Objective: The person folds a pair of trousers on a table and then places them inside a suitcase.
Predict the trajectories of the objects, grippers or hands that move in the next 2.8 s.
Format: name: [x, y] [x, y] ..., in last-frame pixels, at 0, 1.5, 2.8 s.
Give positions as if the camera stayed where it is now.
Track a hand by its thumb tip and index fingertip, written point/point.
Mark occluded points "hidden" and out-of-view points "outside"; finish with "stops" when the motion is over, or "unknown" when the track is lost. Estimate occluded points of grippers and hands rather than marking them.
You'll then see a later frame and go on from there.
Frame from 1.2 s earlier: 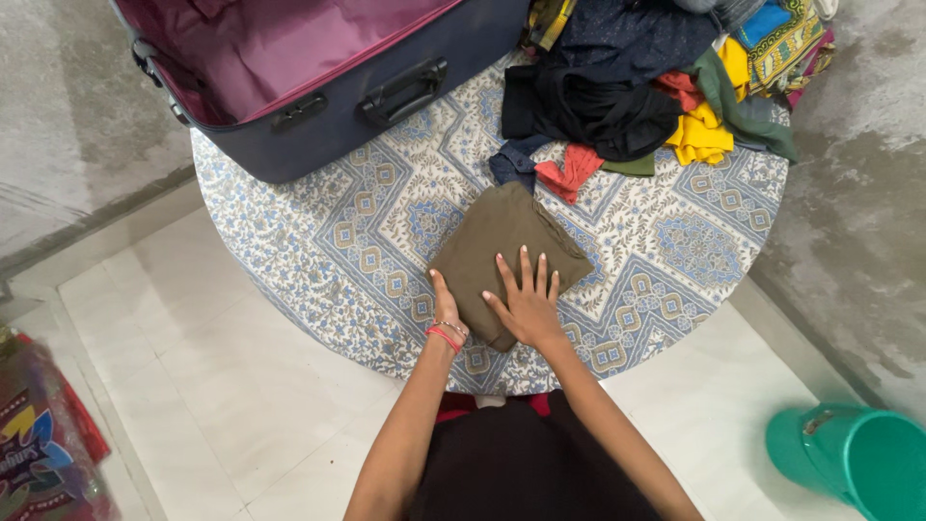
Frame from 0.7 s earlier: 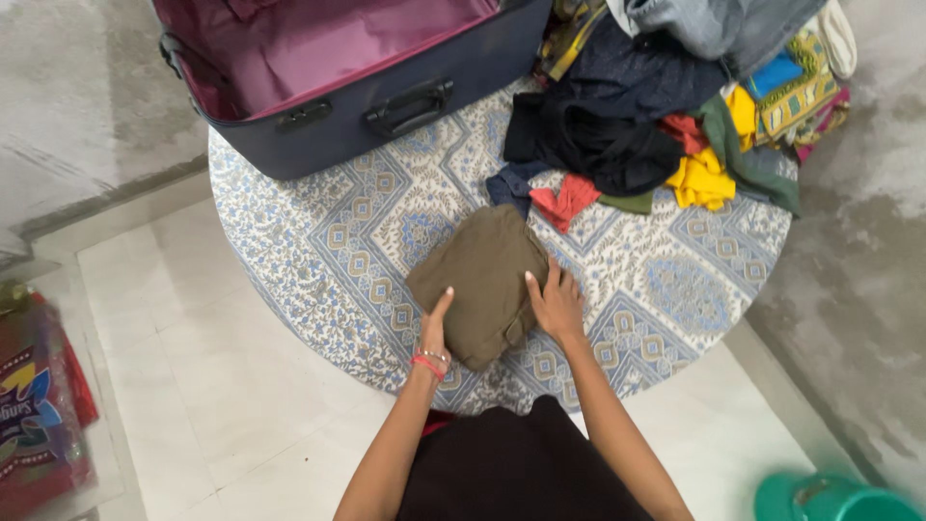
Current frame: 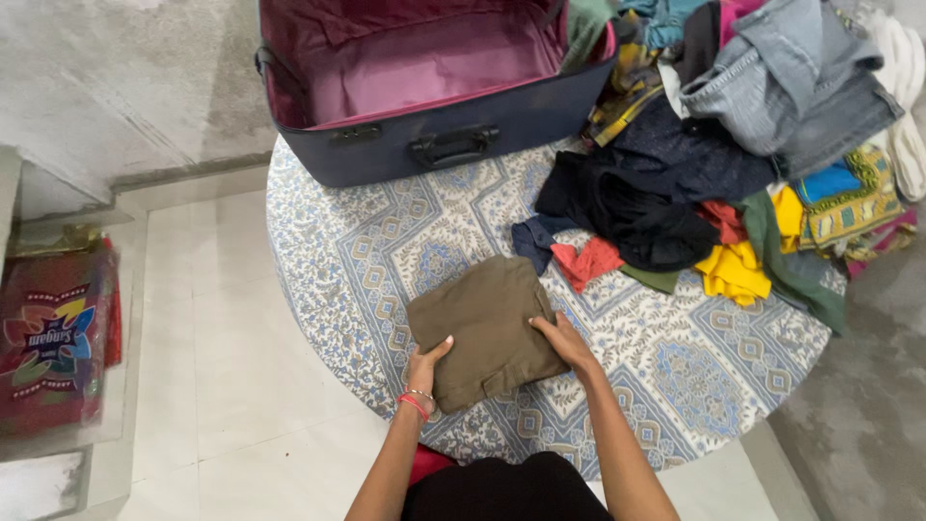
folded olive-brown trousers: [485, 331] [380, 26] [348, 12]
left hand: [450, 340]/[446, 331] [350, 21]/[359, 36] [400, 98]/[409, 62]
right hand: [533, 319]/[546, 315] [422, 43]/[437, 53] [401, 101]/[412, 74]

